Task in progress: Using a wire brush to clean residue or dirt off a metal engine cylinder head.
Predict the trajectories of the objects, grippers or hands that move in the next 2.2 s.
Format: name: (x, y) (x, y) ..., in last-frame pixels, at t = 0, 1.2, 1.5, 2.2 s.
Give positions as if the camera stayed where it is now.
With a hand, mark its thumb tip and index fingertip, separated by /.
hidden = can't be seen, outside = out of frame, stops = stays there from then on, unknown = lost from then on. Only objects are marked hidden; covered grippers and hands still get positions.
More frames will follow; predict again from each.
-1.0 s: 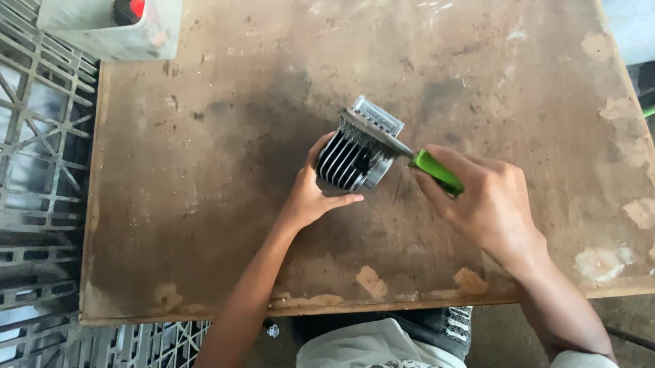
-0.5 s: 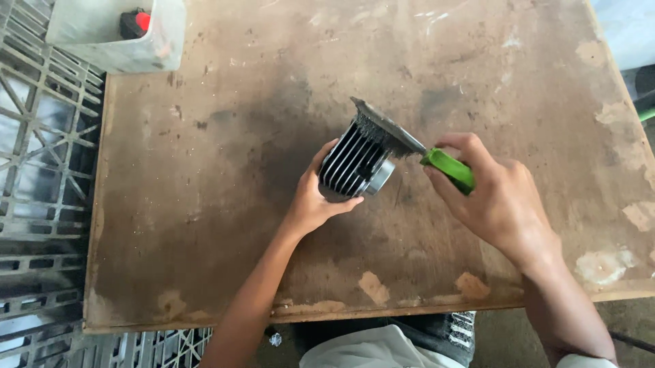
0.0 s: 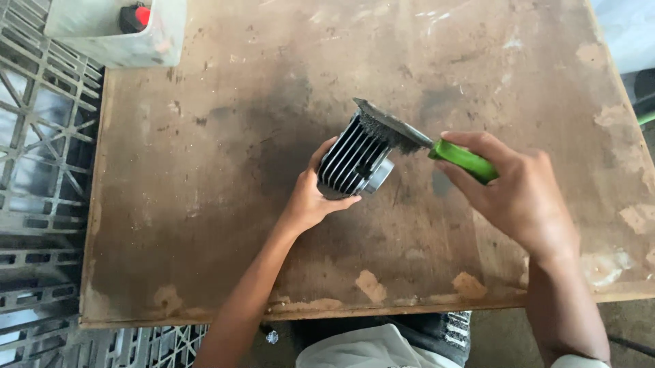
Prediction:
green-handled wire brush: (423, 141) (416, 129) (427, 124) (441, 131)
right hand: (447, 163)/(450, 135) (440, 160)/(440, 122) (451, 150)/(451, 117) (469, 159)/(467, 121)

